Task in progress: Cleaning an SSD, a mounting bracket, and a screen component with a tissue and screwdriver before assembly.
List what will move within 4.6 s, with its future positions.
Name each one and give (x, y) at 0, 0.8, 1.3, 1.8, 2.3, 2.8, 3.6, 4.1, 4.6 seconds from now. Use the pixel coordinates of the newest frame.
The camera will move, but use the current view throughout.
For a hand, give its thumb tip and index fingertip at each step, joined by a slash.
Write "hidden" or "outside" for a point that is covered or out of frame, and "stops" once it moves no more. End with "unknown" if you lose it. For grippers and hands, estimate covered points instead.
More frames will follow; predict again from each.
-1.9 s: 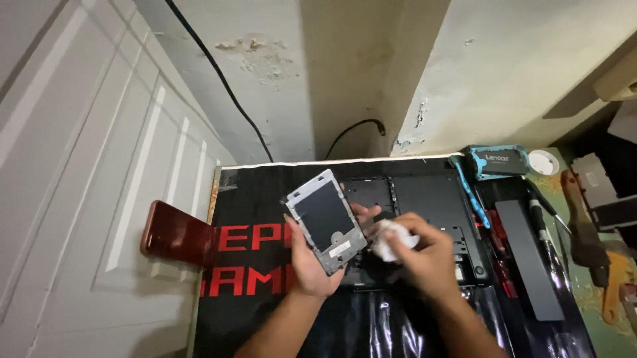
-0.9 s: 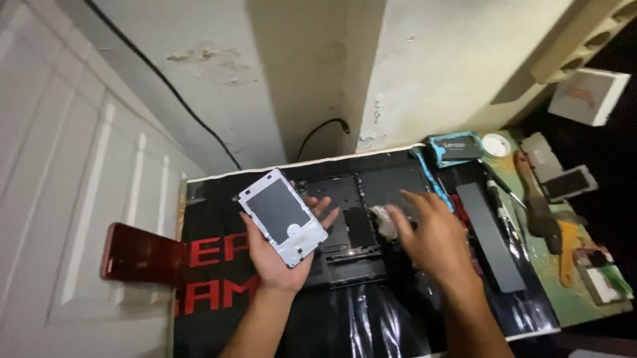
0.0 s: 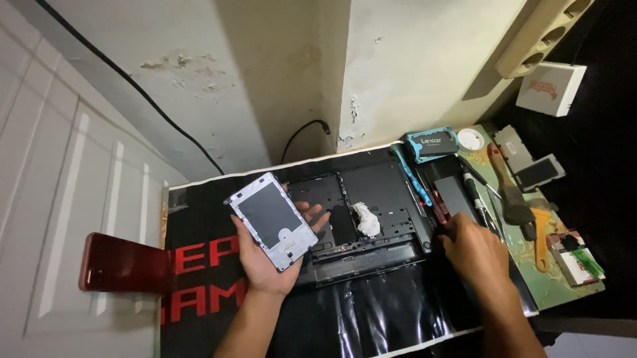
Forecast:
black and red precision screwdriver: (443, 216) (450, 192) (373, 168) (348, 194) (344, 195) stops
left hand: (234, 215)/(281, 189) (248, 216)/(296, 190) (236, 211)/(287, 182) (241, 213)/(291, 192) (245, 212)/(301, 201) (245, 210)/(292, 193) stops
right hand: (442, 242)/(448, 235) (454, 201)/(461, 203) (396, 147)/(388, 140) (338, 212)/(343, 198) (335, 216)/(342, 196) stops

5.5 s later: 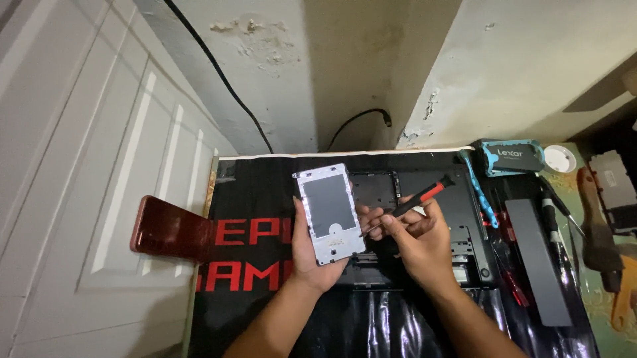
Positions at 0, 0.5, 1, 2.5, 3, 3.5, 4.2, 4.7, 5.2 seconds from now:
left hand: (295, 198)/(347, 188) (295, 201)/(349, 193) (294, 198)/(350, 193) (295, 198)/(349, 191) (302, 195)/(357, 188) (302, 199)/(357, 192) (308, 197)/(355, 190) stops

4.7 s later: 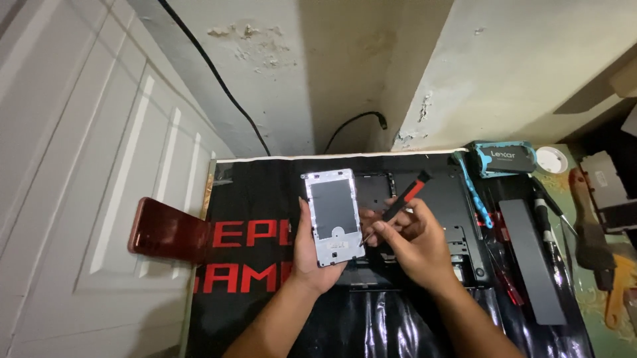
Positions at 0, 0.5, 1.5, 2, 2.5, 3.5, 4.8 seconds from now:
silver-framed phone screen component: (333, 217) (334, 218) (322, 213) (323, 214) (318, 212) (320, 213) (326, 214)
crumpled white tissue: (413, 212) (413, 212) (413, 212) (377, 222) (333, 240) (338, 250) (348, 242)
black and red precision screwdriver: (395, 207) (393, 208) (442, 216) stops
left hand: (303, 199)/(350, 192) (304, 202)/(345, 197) (287, 201)/(341, 189) (290, 204)/(356, 200) (287, 209)/(350, 198) (288, 208)/(350, 199) (296, 211)/(358, 202)
right hand: (379, 226)/(388, 202) (378, 230)/(386, 202) (437, 225)/(439, 207) (388, 232)/(386, 215) (351, 243)/(346, 234) (353, 246)/(347, 243) (351, 248)/(348, 235)

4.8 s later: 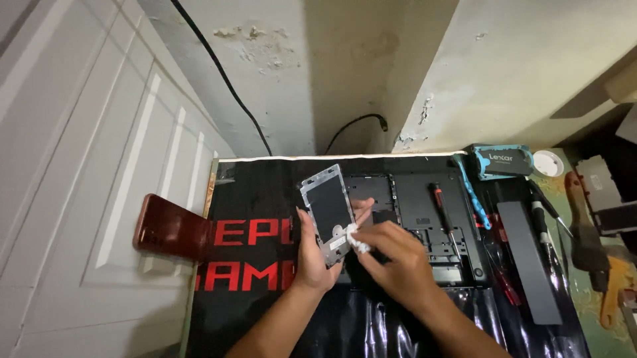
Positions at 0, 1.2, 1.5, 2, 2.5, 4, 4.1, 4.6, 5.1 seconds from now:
silver-framed phone screen component: (329, 214) (342, 210) (343, 213) (343, 216) (357, 223) (364, 239) (358, 233) (363, 238) (367, 242)
crumpled white tissue: (355, 239) (345, 258) (345, 253) (353, 240) (348, 248) (376, 206) (358, 233) (388, 205) (398, 210)
left hand: (300, 211)/(361, 203) (318, 211)/(365, 208) (318, 213)/(364, 209) (312, 210)/(373, 212) (328, 214)/(387, 223) (336, 219)/(371, 212) (328, 222)/(337, 212) (332, 218)/(366, 209) (341, 226)/(371, 218)
right hand: (354, 248)/(351, 235) (344, 268)/(339, 257) (344, 263)/(342, 253) (352, 253)/(353, 240) (346, 259)/(346, 248) (379, 220)/(378, 210) (362, 248)/(361, 238) (392, 217)/(389, 207) (394, 221)/(401, 209)

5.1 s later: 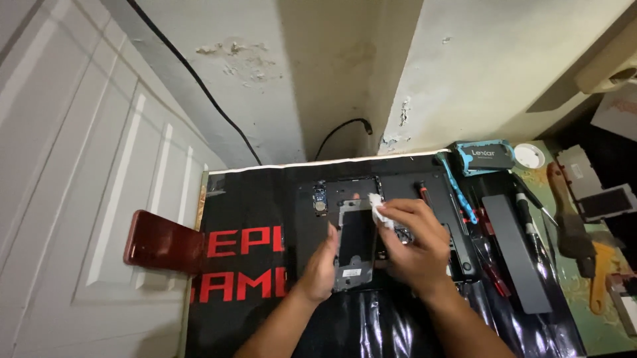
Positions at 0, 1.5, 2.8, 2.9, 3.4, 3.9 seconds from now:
silver-framed phone screen component: (355, 244) (355, 248) (358, 256) (359, 258) (358, 256) (344, 241)
crumpled white tissue: (379, 210) (374, 210) (398, 207) (391, 213) (417, 186) (370, 224)
left hand: (329, 230)/(358, 219) (336, 231)/(363, 221) (335, 223)/(366, 200) (338, 225)/(384, 221) (337, 224)/(385, 224) (315, 217)/(362, 214)
right hand: (376, 221)/(382, 209) (372, 221)/(372, 208) (405, 215)/(397, 202) (393, 222)/(384, 210) (415, 196)/(418, 179) (378, 236)/(369, 222)

